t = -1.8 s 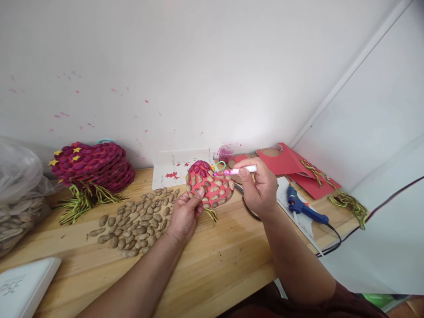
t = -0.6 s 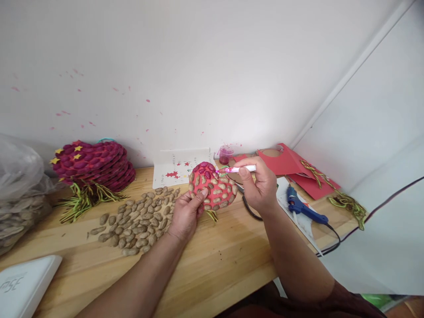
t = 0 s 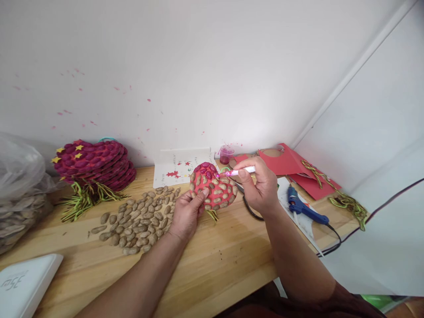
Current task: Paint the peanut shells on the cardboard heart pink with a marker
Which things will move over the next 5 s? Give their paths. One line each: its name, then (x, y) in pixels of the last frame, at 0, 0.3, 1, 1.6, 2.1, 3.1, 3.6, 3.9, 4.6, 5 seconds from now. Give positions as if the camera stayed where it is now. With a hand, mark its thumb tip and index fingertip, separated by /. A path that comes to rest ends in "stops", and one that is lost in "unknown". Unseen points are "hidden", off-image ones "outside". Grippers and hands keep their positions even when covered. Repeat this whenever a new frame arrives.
white marker with pink tip: (237, 172) (236, 174) (237, 172) (237, 172) (238, 172) (234, 175) (243, 142) (232, 147) (234, 145) (239, 162)
right hand: (240, 170)/(236, 172) (239, 171)/(235, 173) (242, 169)/(237, 171) (243, 169)/(237, 171) (242, 170)/(237, 171) (236, 174)/(232, 175) (246, 135)/(244, 140) (228, 146)/(230, 151) (237, 140)/(238, 147) (247, 152)/(242, 160)

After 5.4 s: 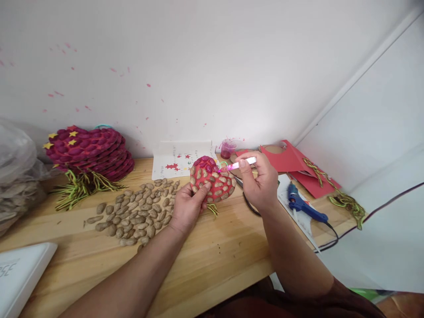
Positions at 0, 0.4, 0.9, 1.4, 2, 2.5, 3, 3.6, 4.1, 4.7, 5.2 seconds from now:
right hand: (242, 160)/(238, 161) (237, 163)/(233, 166) (244, 160)/(239, 161) (245, 160)/(240, 161) (247, 161)/(242, 160) (247, 161)/(241, 160) (245, 163)/(239, 164) (243, 164)/(237, 165) (237, 169)/(232, 171) (244, 164)/(239, 167) (247, 163)/(242, 163)

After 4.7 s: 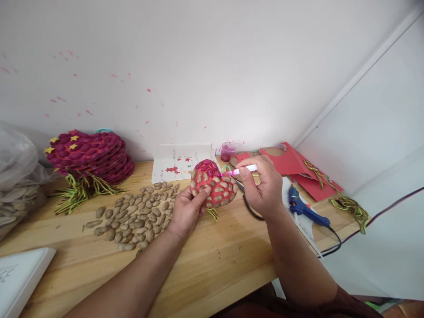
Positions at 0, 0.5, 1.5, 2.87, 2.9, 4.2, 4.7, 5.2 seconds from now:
red cardboard heart with peanut shells: (213, 185) (213, 184) (210, 184) (204, 182) stops

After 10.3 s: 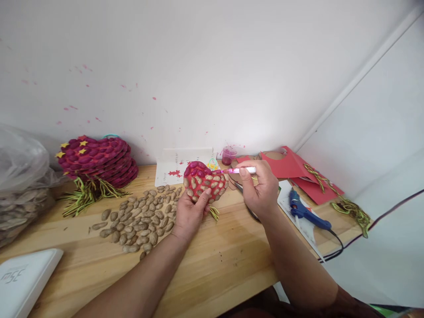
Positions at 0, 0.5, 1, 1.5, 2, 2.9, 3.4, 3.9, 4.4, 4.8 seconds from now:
right hand: (242, 170)/(238, 169) (241, 171)/(237, 170) (237, 173)/(232, 173) (239, 172)/(234, 172) (239, 172)/(234, 172) (240, 170)/(235, 169) (238, 172)/(233, 172) (233, 175)/(229, 175) stops

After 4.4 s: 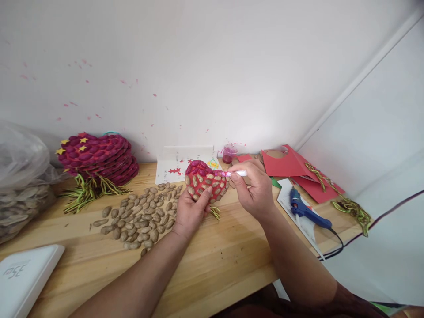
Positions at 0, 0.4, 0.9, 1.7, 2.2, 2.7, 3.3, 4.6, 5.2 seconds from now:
white marker with pink tip: (233, 174) (233, 173) (232, 173) (232, 173) (233, 172) (234, 172) (233, 172) (234, 168) (235, 142)
right hand: (233, 173)/(230, 174) (235, 173)/(230, 174) (237, 171)/(232, 172) (235, 172)/(231, 173) (237, 171)/(232, 172) (237, 170)/(232, 172) (238, 170)/(233, 172) (242, 166)/(237, 165) (231, 141)/(233, 147)

